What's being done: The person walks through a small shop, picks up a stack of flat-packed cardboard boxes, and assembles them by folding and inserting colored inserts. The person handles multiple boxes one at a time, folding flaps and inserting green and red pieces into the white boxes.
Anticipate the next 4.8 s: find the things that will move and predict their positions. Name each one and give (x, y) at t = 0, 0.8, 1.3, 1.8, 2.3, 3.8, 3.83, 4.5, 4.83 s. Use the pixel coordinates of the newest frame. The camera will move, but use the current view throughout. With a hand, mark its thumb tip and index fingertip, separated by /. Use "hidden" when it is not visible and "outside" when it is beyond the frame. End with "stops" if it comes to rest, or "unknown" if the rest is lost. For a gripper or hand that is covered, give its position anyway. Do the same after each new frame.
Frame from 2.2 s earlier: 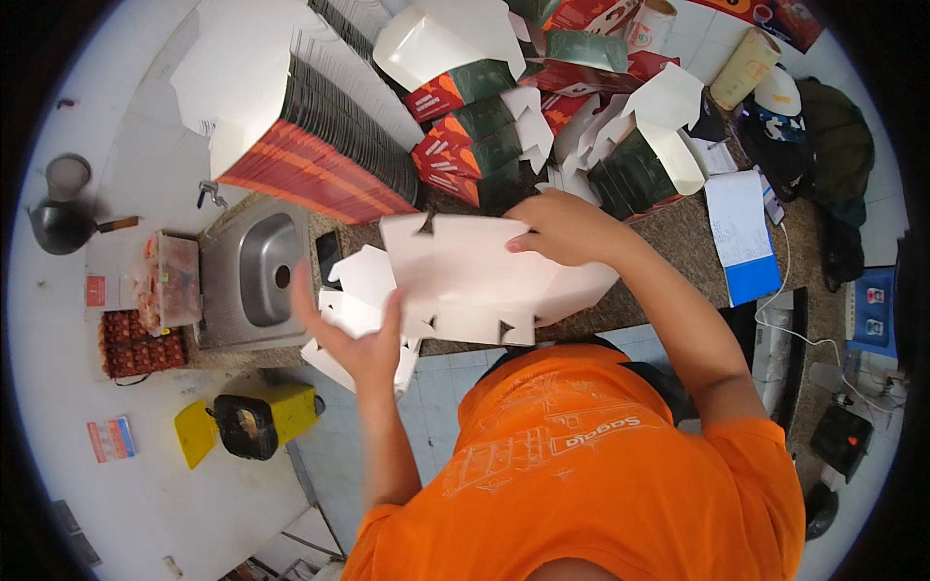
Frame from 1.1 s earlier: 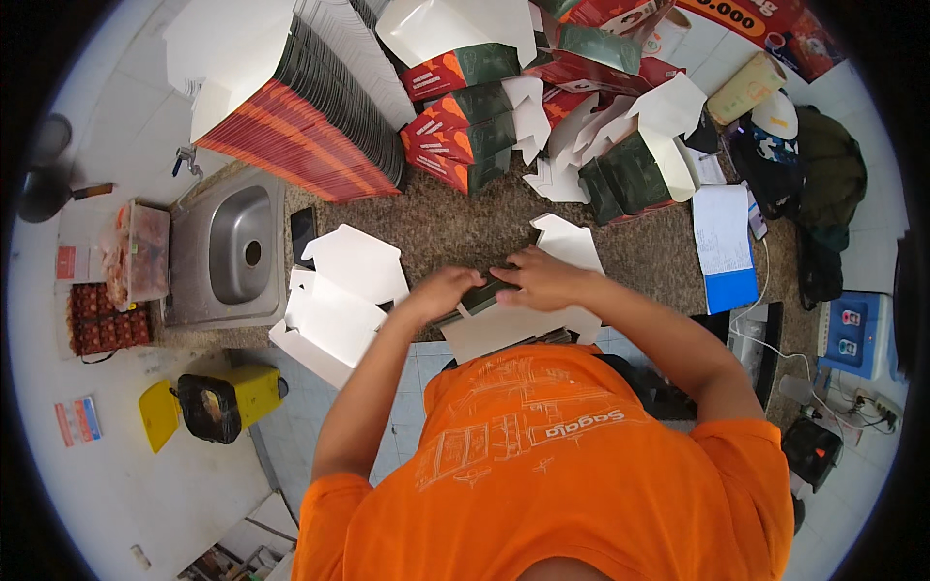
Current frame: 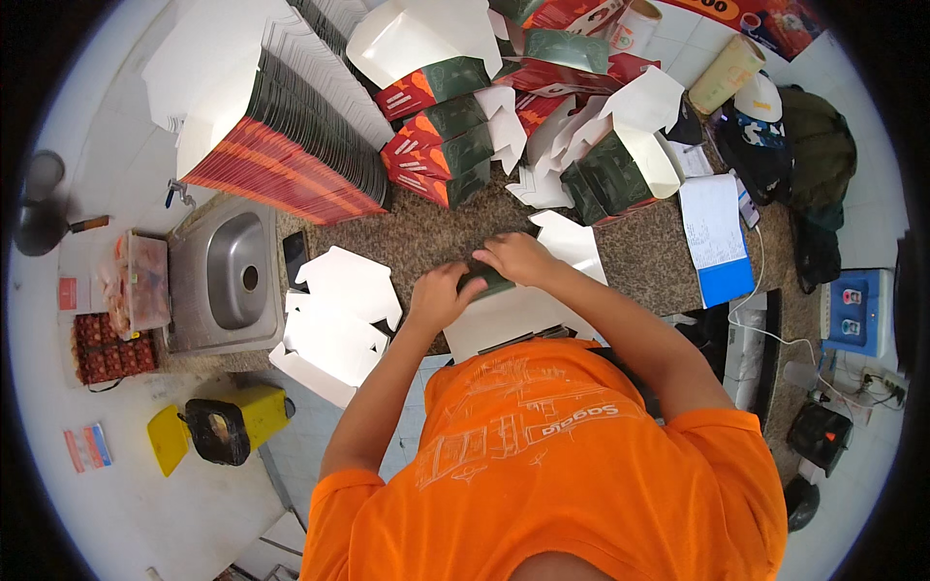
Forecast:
stack of flat white cardboard box blanks: (520, 301) (508, 299) (507, 305) (514, 297) (518, 308) (510, 307) (511, 305) (506, 299) (499, 292)
left hand: (485, 278)/(468, 276) (459, 268)/(467, 278) (473, 315)/(446, 281) (467, 303)/(451, 288) (469, 309)/(461, 299) (433, 304)/(441, 285) (435, 305)/(443, 284) (449, 300)/(448, 299) (478, 294)/(454, 280)
right hand: (476, 261)/(493, 259) (481, 304)/(465, 240) (483, 301)/(490, 272) (476, 297)/(477, 261) (480, 303)/(496, 279) (484, 282)/(473, 276) (486, 283)/(474, 277) (465, 307)/(470, 295) (455, 264)/(464, 259)

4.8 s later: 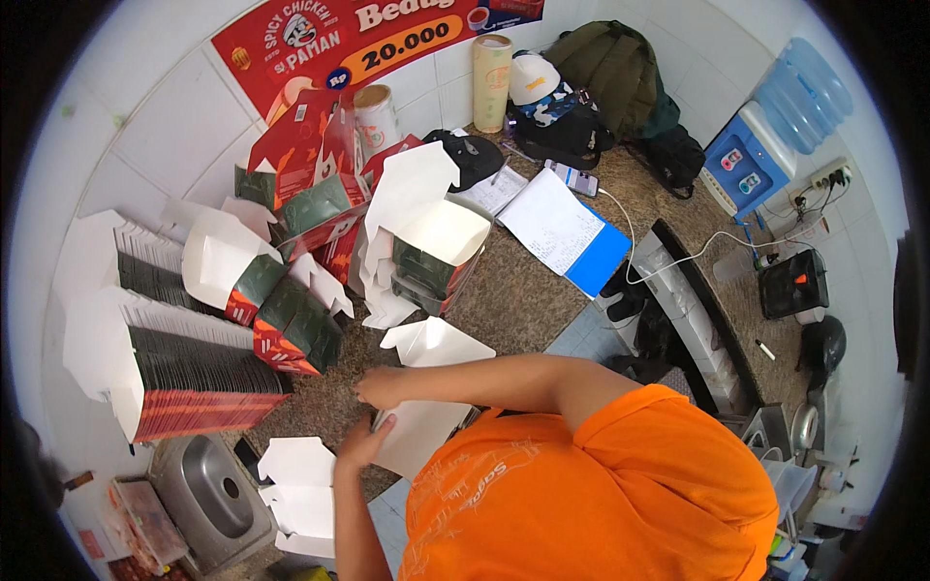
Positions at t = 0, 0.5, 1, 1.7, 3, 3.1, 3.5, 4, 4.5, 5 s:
stack of flat white cardboard box blanks: (426, 399) (407, 399) stops
red and green cardboard food box: hidden hidden hidden hidden (428, 450) (469, 431) (486, 468) (480, 475) (501, 468) (407, 451)
left hand: (392, 421)/(373, 419) (377, 424)/(350, 414) (416, 469)/(414, 455) (353, 490)/(337, 472) (460, 462)/(441, 458) (474, 463)/(460, 450) (482, 498)/(451, 489) (471, 499)/(435, 502) (484, 487)/(436, 485) (431, 517)/(398, 510)
right hand: (366, 406)/(372, 397) (418, 385)/(411, 369) (480, 363)/(478, 356) (503, 331)/(498, 324) (488, 430)/(439, 421) (480, 412)/(434, 401) (479, 452)/(463, 443) (486, 451)/(442, 439) (525, 469)/(474, 464) (437, 395)/(418, 378)

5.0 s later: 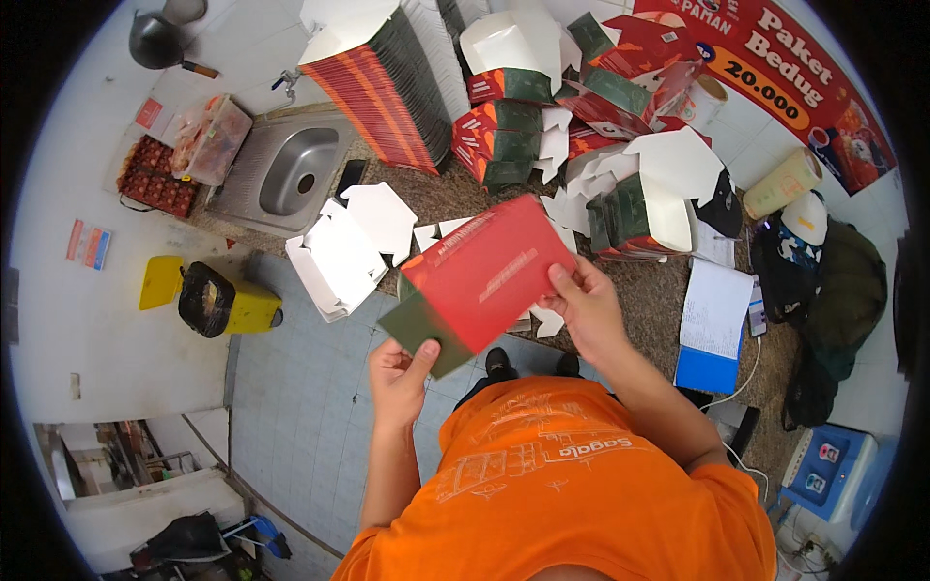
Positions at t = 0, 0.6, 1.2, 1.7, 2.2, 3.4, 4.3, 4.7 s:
red and green cardboard food box: (480, 283) (445, 315) (513, 301) (499, 376) (514, 351) (522, 329) (553, 316) (555, 304)
left hand: (427, 340)/(413, 309) (449, 314)/(445, 293) (492, 339)/(499, 333) (510, 386)/(494, 346) (534, 393)/(478, 342) (521, 406)/(504, 372) (482, 336)/(483, 325) (479, 330)/(483, 327)
right hand: (548, 278)/(547, 256) (478, 328)/(484, 306) (517, 326)/(520, 262) (533, 384)/(533, 368) (543, 342)/(545, 330) (523, 333)/(536, 328) (499, 340)/(496, 324) (516, 324)/(507, 309)

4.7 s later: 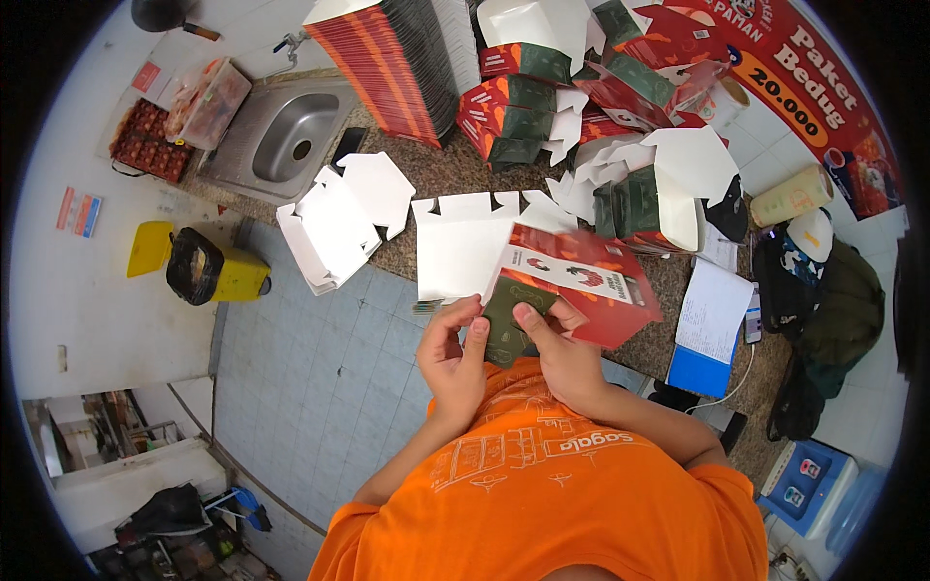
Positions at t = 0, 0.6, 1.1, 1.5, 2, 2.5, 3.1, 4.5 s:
stack of flat white cardboard box blanks: (472, 244) (472, 244) (472, 244) (472, 244) (490, 255) (499, 281) (518, 282) (546, 284)
red and green cardboard food box: (559, 293) (553, 303) (490, 69) (520, 2) (522, 25) stops
left hand: (478, 315)/(483, 312) (468, 313)/(473, 324) (490, 304)/(471, 258) (479, 329)/(481, 289) (482, 352)/(479, 311) (462, 249)/(442, 219) (480, 267)/(472, 271) (493, 287)/(488, 281)
right hand: (518, 311)/(509, 294) (512, 306)/(508, 294) (493, 174)/(475, 140) (518, 50)/(512, 23) (500, 345)/(497, 307) (487, 239)/(484, 221) (488, 297)/(489, 267) (504, 279)/(522, 275)

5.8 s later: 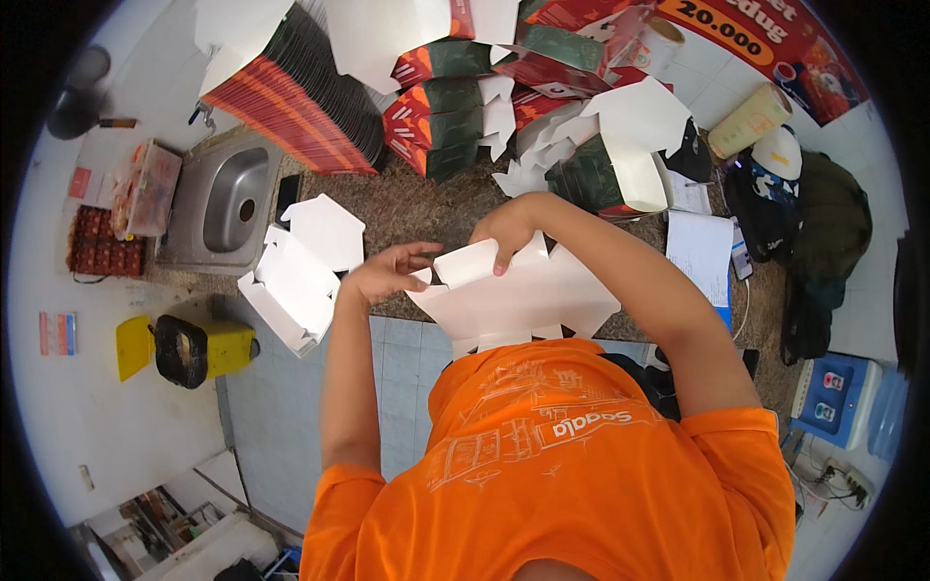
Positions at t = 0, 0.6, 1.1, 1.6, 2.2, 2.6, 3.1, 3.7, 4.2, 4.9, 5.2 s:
stack of flat white cardboard box blanks: (513, 293) (499, 276) (477, 223) (513, 250) (495, 263) stops
red and green cardboard food box: hidden hidden hidden hidden (475, 305) (434, 221) (442, 290) (511, 368) (490, 281) (420, 322) (426, 316)
left hand: (427, 288)/(442, 248) (475, 297)/(452, 263) (477, 352)/(478, 321) (480, 347)/(476, 329) (456, 291)/(454, 295) (443, 262)/(453, 250) (477, 317)/(473, 291) (483, 388)/(457, 354) (426, 367)/(394, 332) (424, 321)/(417, 297) (409, 321)/(420, 292)
right hand: (505, 277)/(480, 264) (482, 294)/(467, 260) (526, 254)/(523, 238) (534, 284)/(533, 277) (526, 308)/(546, 303) (471, 345)/(464, 298) (495, 333)/(487, 287) (519, 369)/(508, 331) (586, 269)/(563, 243) (469, 363)/(469, 335) (470, 340)/(480, 326)

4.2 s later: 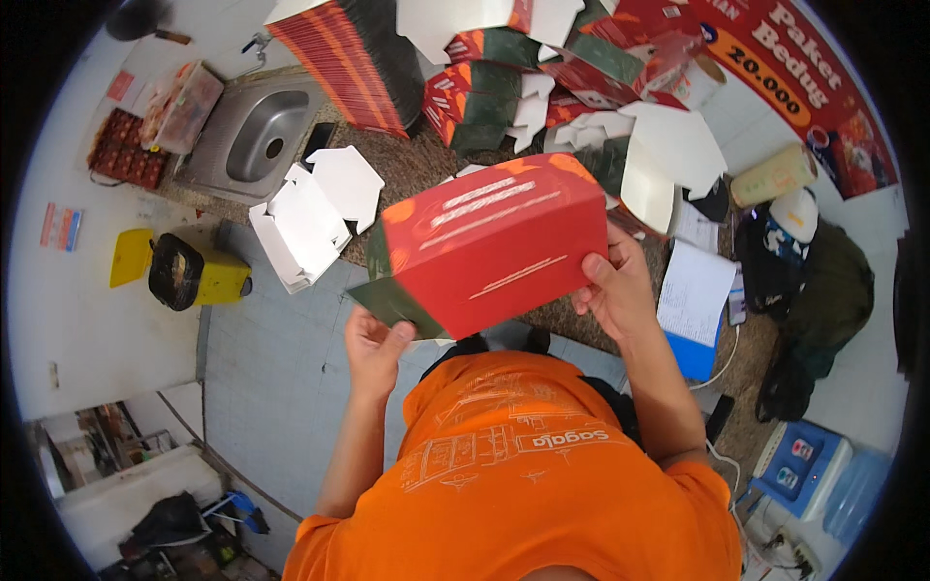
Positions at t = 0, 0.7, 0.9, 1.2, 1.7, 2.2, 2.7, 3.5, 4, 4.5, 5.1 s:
stack of flat white cardboard box blanks: (493, 207) (493, 207) (493, 207) (493, 207) (493, 207) (493, 207) (493, 207) (493, 207) (493, 207) (493, 207) (446, 231)
red and green cardboard food box: (487, 247) (409, 267) (416, 262) (476, 244) (462, 320) (474, 286) (458, 299) (464, 280) (471, 129) outside outside
left hand: (406, 318)/(384, 279) (415, 268)/(414, 245) (401, 264)/(419, 241) (462, 292)/(469, 280) (467, 325)/(448, 273) (475, 346)/(431, 273) (456, 354)/(442, 319) (449, 314)/(448, 312) (444, 289)/(396, 250) (481, 317)/(478, 287) (470, 317)/(472, 292)
right hand: (580, 253)/(563, 228) (449, 315)/(455, 285) (454, 294)/(467, 282) (468, 290)/(473, 247) (493, 311)/(494, 287) (498, 285)/(502, 264) (484, 355)/(475, 310) (483, 327)/(471, 311) (480, 244)/(465, 222) (443, 27)/(443, 15) (503, 293)/(507, 286)

